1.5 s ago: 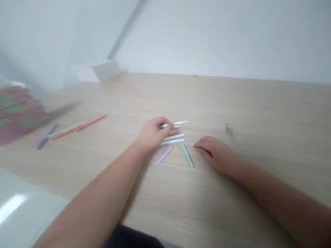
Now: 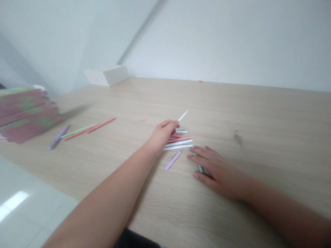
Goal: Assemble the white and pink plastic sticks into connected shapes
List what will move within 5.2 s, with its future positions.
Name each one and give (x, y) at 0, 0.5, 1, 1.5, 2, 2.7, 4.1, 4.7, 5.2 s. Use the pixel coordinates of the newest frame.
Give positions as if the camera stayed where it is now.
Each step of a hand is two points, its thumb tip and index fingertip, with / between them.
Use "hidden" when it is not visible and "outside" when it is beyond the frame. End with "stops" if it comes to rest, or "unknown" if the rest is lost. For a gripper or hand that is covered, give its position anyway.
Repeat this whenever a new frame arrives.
thin white stick: (179, 121) (163, 112) (163, 112) (165, 113) (164, 114) (153, 106) (153, 100) (174, 115) (182, 127)
white pen barrel: (179, 143) (179, 143) (179, 143) (179, 143) (179, 143) (179, 143) (179, 143) (190, 151) (197, 155)
light purple plastic stick: (174, 161) (173, 161) (189, 191) (219, 186) (212, 167) (183, 180) hidden (138, 140) (138, 140)
mint green plastic stick: (198, 163) (197, 159) (197, 154) (204, 156) (206, 157) (176, 175) (128, 136) (135, 137) (135, 137)
left hand: (179, 122)/(179, 127) (162, 110)/(165, 116) (162, 110)/(165, 115) (163, 111)/(167, 117) (164, 111)/(166, 116) (154, 102)/(157, 108) (152, 97)/(157, 107) (172, 115)/(174, 122) (182, 127)/(178, 134)
right hand: (196, 175)/(188, 160) (184, 176)/(175, 157) (199, 218)/(186, 185) (221, 194)/(214, 188) (207, 168)/(202, 151) (188, 182)/(174, 171) (140, 160)/(134, 149) (205, 165)/(197, 163) (211, 159)/(208, 159)

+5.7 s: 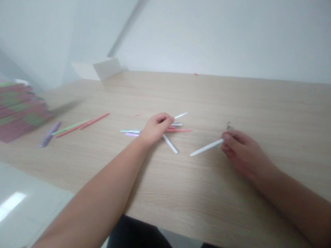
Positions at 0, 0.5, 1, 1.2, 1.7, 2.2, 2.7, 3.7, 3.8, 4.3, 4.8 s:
thin white stick: (175, 118) (176, 118) (176, 118) (176, 118) (178, 119) (179, 120) (180, 120) (180, 122) (180, 122) (182, 128) (183, 123)
white pen barrel: (208, 147) (241, 172) (239, 193) (236, 193) (239, 179) (234, 170) (225, 162) (213, 152) (210, 146) (232, 164) (204, 168)
left hand: (174, 118)/(172, 125) (175, 118)/(172, 125) (175, 118)/(172, 125) (176, 118)/(172, 125) (177, 120)/(173, 127) (177, 120)/(174, 127) (177, 120)/(176, 127) (178, 122)/(176, 128) (178, 121)/(176, 128) (181, 127)/(178, 133) (182, 122)/(179, 131)
right hand: (223, 135)/(224, 136) (229, 133)/(223, 131) (212, 154)/(200, 149) (213, 158)/(199, 151) (239, 148)/(228, 135) (226, 156)/(219, 149) unknown

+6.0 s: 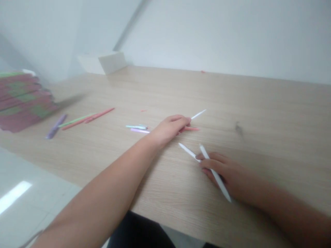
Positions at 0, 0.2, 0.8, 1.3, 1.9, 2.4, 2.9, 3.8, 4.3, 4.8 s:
thin white stick: (193, 118) (196, 121) (195, 136) (188, 140) (188, 139) (168, 132) (168, 128) stops
white pen barrel: (215, 173) (220, 172) (229, 170) (237, 168) (235, 157) (232, 154) (234, 153) (241, 155) (243, 167) (237, 172)
white pen barrel: (191, 153) (192, 157) (202, 154) (211, 150) (216, 146) (211, 146) (209, 144) (206, 141) (209, 144) (199, 141)
left hand: (193, 118)/(189, 128) (195, 121)/(189, 132) (194, 135)/(192, 140) (186, 139)/(184, 142) (185, 138)/(187, 140) (207, 149)/(206, 144) (203, 142)/(202, 141) (194, 138)/(197, 136) (196, 140)/(199, 142) (194, 140)/(199, 143)
right hand: (209, 172)/(197, 168) (214, 168)/(201, 166) unknown

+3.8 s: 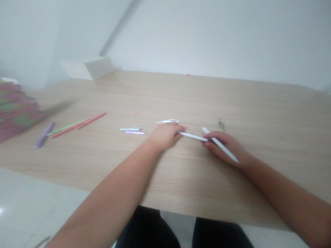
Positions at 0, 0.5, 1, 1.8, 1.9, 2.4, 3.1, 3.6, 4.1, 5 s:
white pen barrel: (220, 145) (221, 153) (216, 158) (210, 159) (210, 159) (216, 153) (212, 151) (210, 151) (210, 151) (219, 156)
white pen barrel: (193, 136) (195, 139) (187, 137) (182, 139) (183, 140) (194, 141) (190, 132) (187, 129) (184, 132) (177, 135)
left hand: (182, 135)/(185, 133) (185, 136)/(187, 138) (183, 137)/(187, 139) (180, 137)/(187, 140) (181, 137)/(186, 140) (180, 134)/(184, 135) (191, 127)/(190, 128) (189, 126)/(190, 115) (186, 126)/(187, 113) (178, 124)/(174, 119)
right hand: (206, 144)/(203, 139) (204, 149)/(202, 143) (202, 155)/(198, 144) (200, 158)/(193, 150) (200, 158)/(193, 150) (201, 150)/(197, 144) (201, 149)/(197, 145) (200, 151)/(196, 144) (201, 150)/(196, 143) (205, 154)/(198, 153)

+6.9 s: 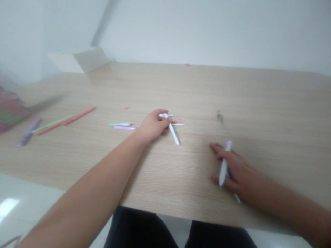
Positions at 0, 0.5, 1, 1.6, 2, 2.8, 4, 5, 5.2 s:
white pen barrel: (225, 164) (201, 126) (205, 144) (202, 136) (200, 138) (202, 136) (210, 129) (213, 128) (213, 129)
white pen barrel: (172, 130) (168, 123) (168, 124) (168, 124) (168, 124) (168, 124) (170, 122) stops
thin white pen refill with dark tip: (234, 192) (196, 146) (195, 140) (193, 140) (190, 141) (191, 140) (192, 131) stops
left hand: (172, 119)/(169, 114) (163, 112)/(161, 107) (165, 113)/(161, 108) (164, 114)/(160, 110) (163, 114)/(159, 110) (163, 113)/(160, 111) (164, 114)/(162, 116) (163, 113)/(164, 119) (163, 113)/(164, 120)
right hand: (215, 175)/(212, 146) (188, 135)/(192, 122) (204, 144)/(200, 147) (199, 142)/(196, 142) (192, 144)/(191, 142) (193, 143)/(193, 139) (195, 131)/(202, 128) (196, 129)/(205, 128) (197, 130)/(204, 130)

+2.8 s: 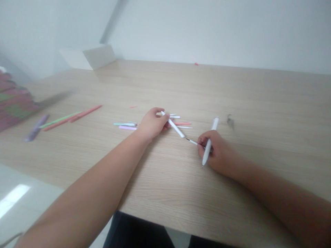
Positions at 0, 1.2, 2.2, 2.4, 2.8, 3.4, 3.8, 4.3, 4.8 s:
white pen barrel: (210, 142) (220, 136) (224, 135) (224, 135) (224, 135) (226, 133) (225, 133) (230, 132) (229, 129)
white pen barrel: (174, 125) (176, 124) (178, 123) (178, 123) (178, 123) (189, 128) (196, 136) (199, 136) (199, 130)
thin white pen refill with dark tip: (198, 145) (200, 136) (202, 134) (202, 133) (202, 134) (209, 134) (213, 132) (218, 130) (223, 128)
left hand: (170, 114)/(166, 111) (170, 115)/(168, 117) (170, 114)/(170, 121) (170, 114)/(170, 121) (169, 114)/(169, 121) (179, 119)/(172, 128) (187, 129)/(178, 136) (187, 138)/(185, 140) (184, 134)/(183, 137)
right hand: (200, 148)/(200, 144) (203, 136)/(211, 133) (205, 134)/(215, 133) (205, 135)/(214, 135) (205, 134)/(214, 135) (208, 132)/(216, 132) (211, 130)/(218, 131) (218, 126)/(218, 130) (229, 124)/(218, 129)

